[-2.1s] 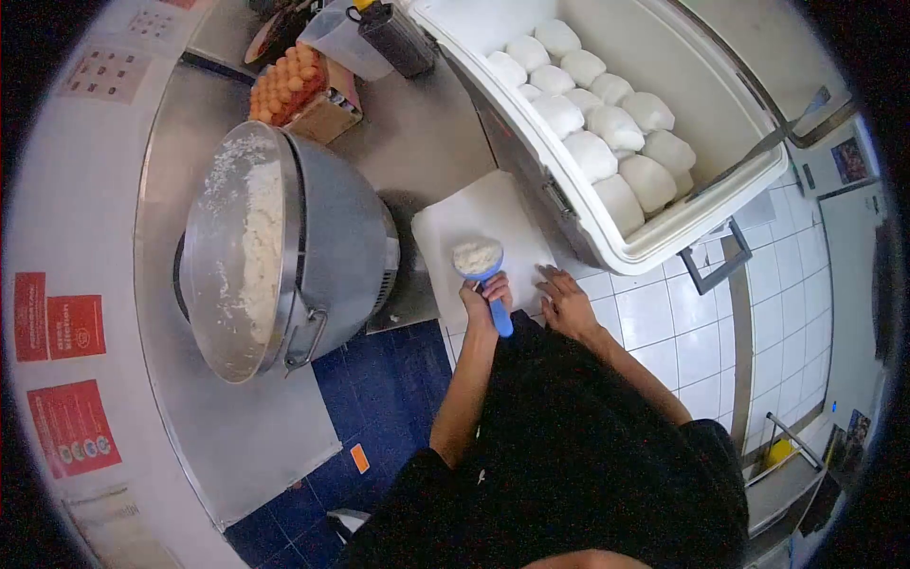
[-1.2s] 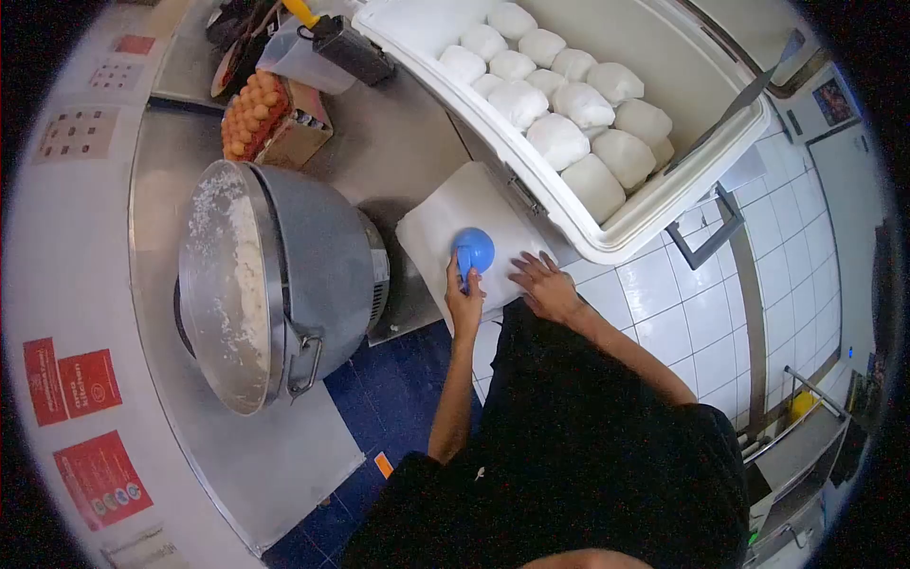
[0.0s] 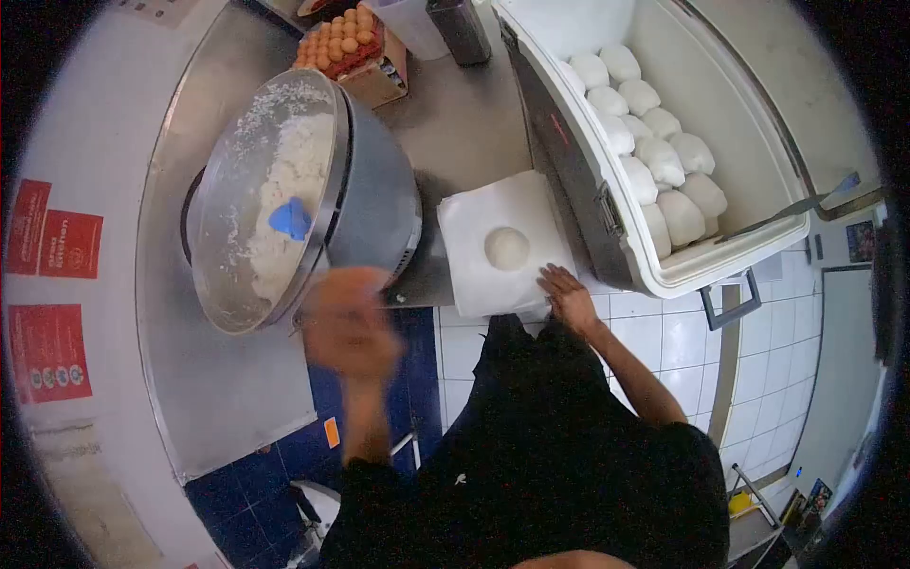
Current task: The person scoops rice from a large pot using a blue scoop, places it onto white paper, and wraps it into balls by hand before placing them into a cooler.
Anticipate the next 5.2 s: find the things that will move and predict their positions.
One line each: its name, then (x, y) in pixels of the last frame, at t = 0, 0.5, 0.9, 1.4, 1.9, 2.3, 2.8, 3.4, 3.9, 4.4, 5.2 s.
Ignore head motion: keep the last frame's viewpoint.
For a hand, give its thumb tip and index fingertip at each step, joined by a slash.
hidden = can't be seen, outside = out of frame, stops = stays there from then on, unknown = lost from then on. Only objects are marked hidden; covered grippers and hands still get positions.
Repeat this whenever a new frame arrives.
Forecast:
white wrapping paper sheet: (503, 246) (501, 257) (485, 245) (503, 249) (509, 238) (512, 236) (496, 255) (505, 259) (510, 256) (497, 254) (575, 254)
left hand: (374, 290)/(367, 272) (475, 248)/(472, 243) (475, 247)/(475, 234) (465, 249)/(468, 249) (518, 243)/(500, 207) (500, 230)/(499, 188) (466, 255)/(470, 251) (479, 267)/(479, 262) (478, 260)/(488, 237) (490, 276)/(478, 246) (520, 290)/(536, 234)
right hand: (552, 300)/(540, 279) (535, 239)/(539, 240) (510, 231)/(516, 223) (541, 248)/(535, 259) (540, 238)/(545, 220) (538, 238)/(534, 220) (537, 272)/(527, 258) (531, 270)/(529, 258) (529, 257)/(539, 247) (508, 258)/(524, 248) (527, 268)/(594, 207)

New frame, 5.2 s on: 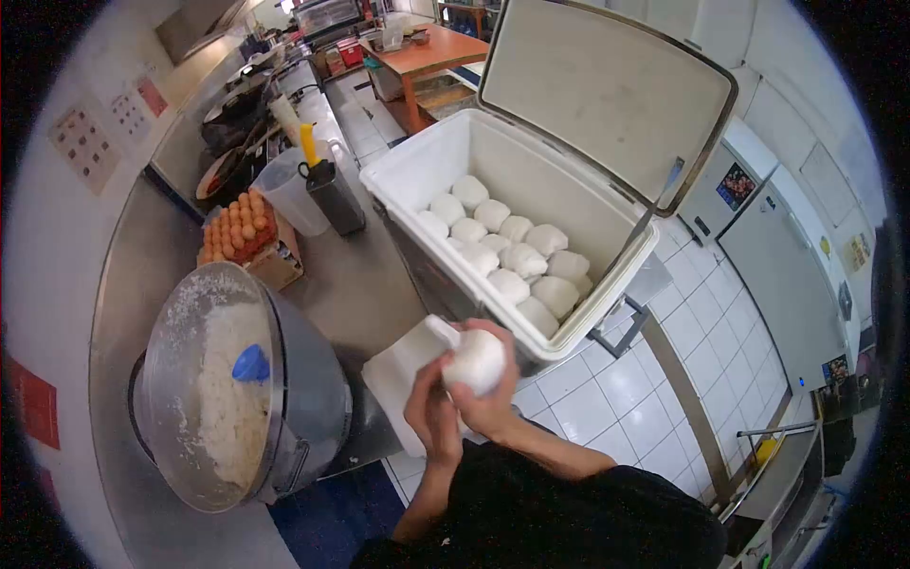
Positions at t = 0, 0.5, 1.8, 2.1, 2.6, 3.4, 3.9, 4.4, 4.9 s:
blue plastic scoop: (252, 364) (252, 364) (241, 320) (212, 324) (276, 345) (302, 384) (230, 418) (400, 387) (438, 386)
white wrapping paper sheet: (473, 360) (494, 192) hidden hidden hidden hidden hidden hidden hidden
portion of white rice: hidden hidden hidden hidden hidden (306, 386) (223, 400) hidden hidden
left hand: (445, 398)/(442, 358) (533, 417)/(492, 360) (219, 323)/(218, 318) (191, 316)/(194, 313) (250, 325)/(259, 330) (262, 373)/(277, 375) (235, 400)/(256, 363) (411, 383)/(394, 385) (451, 384)/(424, 364)
right hand: (444, 382)/(474, 323) (476, 208)/(481, 183) (554, 274)/(558, 283) (557, 276)/(564, 294) (528, 278)/(542, 293) (552, 281)/(558, 287) (455, 420)/(453, 412) (489, 422)/(475, 402) (469, 417)/(461, 401)

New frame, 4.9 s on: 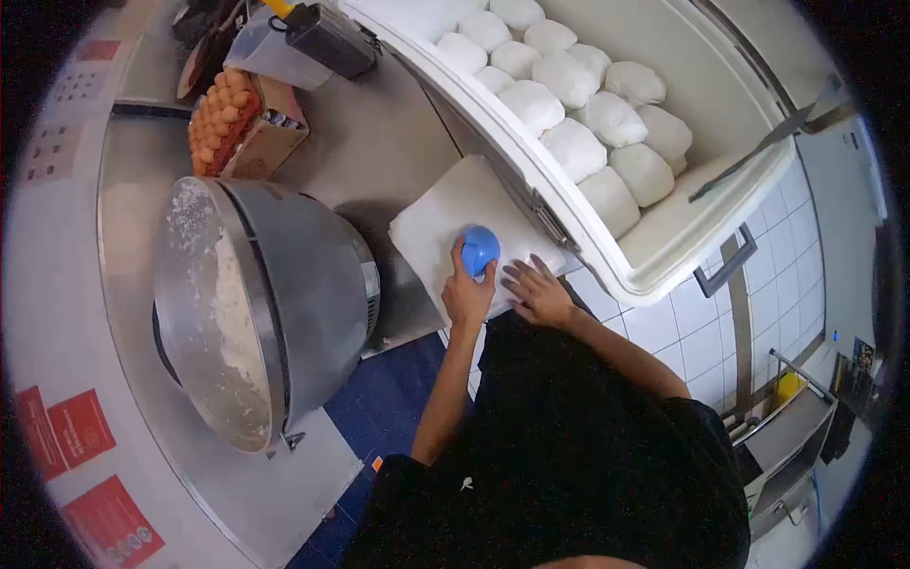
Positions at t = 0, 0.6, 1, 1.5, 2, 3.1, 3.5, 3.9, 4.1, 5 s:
blue plastic scoop: (479, 250) (476, 243) (413, 239) (266, 326) stops
white wrapping paper sheet: (469, 236) (469, 236) (469, 236) (469, 236) (480, 251) (471, 257) stops
left hand: (493, 264)/(459, 238) (484, 263)/(457, 241) (441, 293)/(396, 281) (436, 367)/(418, 358) (434, 265)/(429, 267) (481, 311)/(475, 317) (469, 349)/(462, 355) (446, 380)/(440, 376) (507, 440)/(503, 457) (449, 257)/(435, 221)
right hand: (514, 302)/(505, 282) (517, 296)/(507, 278) (530, 294)/(520, 280) (535, 286)/(519, 277) (501, 224)/(509, 223) (499, 245)/(507, 234) (508, 248)/(512, 228) (512, 245)/(518, 226) (514, 249)/(516, 241) (490, 262)/(483, 260)

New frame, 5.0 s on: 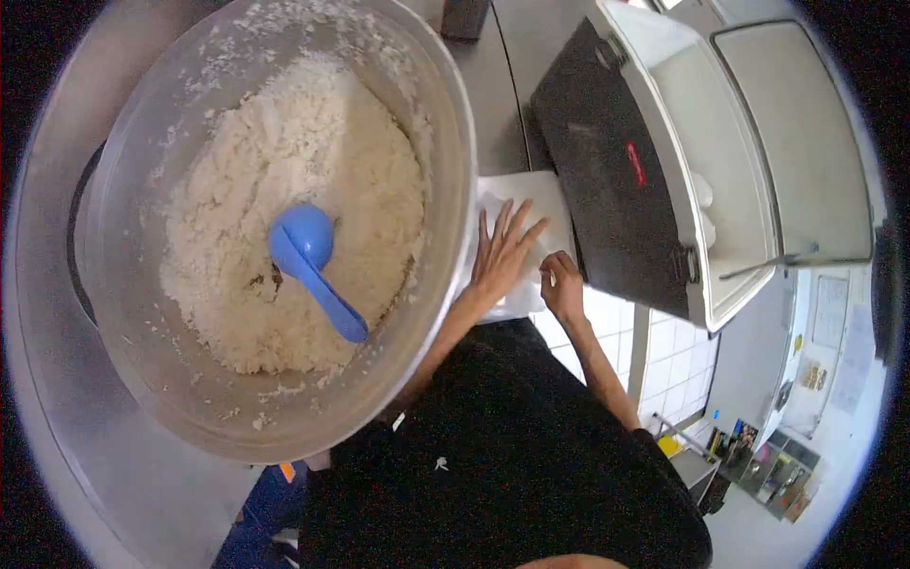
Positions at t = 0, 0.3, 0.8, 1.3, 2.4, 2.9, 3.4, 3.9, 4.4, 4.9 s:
blue plastic scoop: (301, 245) (301, 245) (301, 245) (301, 245) (301, 245) (301, 245) (301, 245) (301, 245) (291, 250) (279, 71)
white wrapping paper sheet: (520, 260) (521, 266) (529, 263) (516, 256) (538, 256) (788, 349) (693, 148) (678, 164) (692, 171) hidden
left hand: (523, 254)/(539, 216) (501, 267)/(507, 262) (502, 273)/(506, 263) (493, 248)/(503, 225) (526, 262)/(517, 236) (692, 407)/(702, 324) (643, 427)/(629, 390) (530, 491)/(517, 459) (280, 244)/(277, 213) (250, 62)/(260, 56)
right hand: (549, 271)/(548, 267) (549, 287)/(546, 281) (546, 273)/(544, 267) (538, 250)/(547, 235) (541, 262)/(550, 238) (805, 357)/(798, 299) (687, 148)/(696, 133) (674, 158)/(670, 142) (693, 183)/(700, 193) (750, 260)/(740, 258)

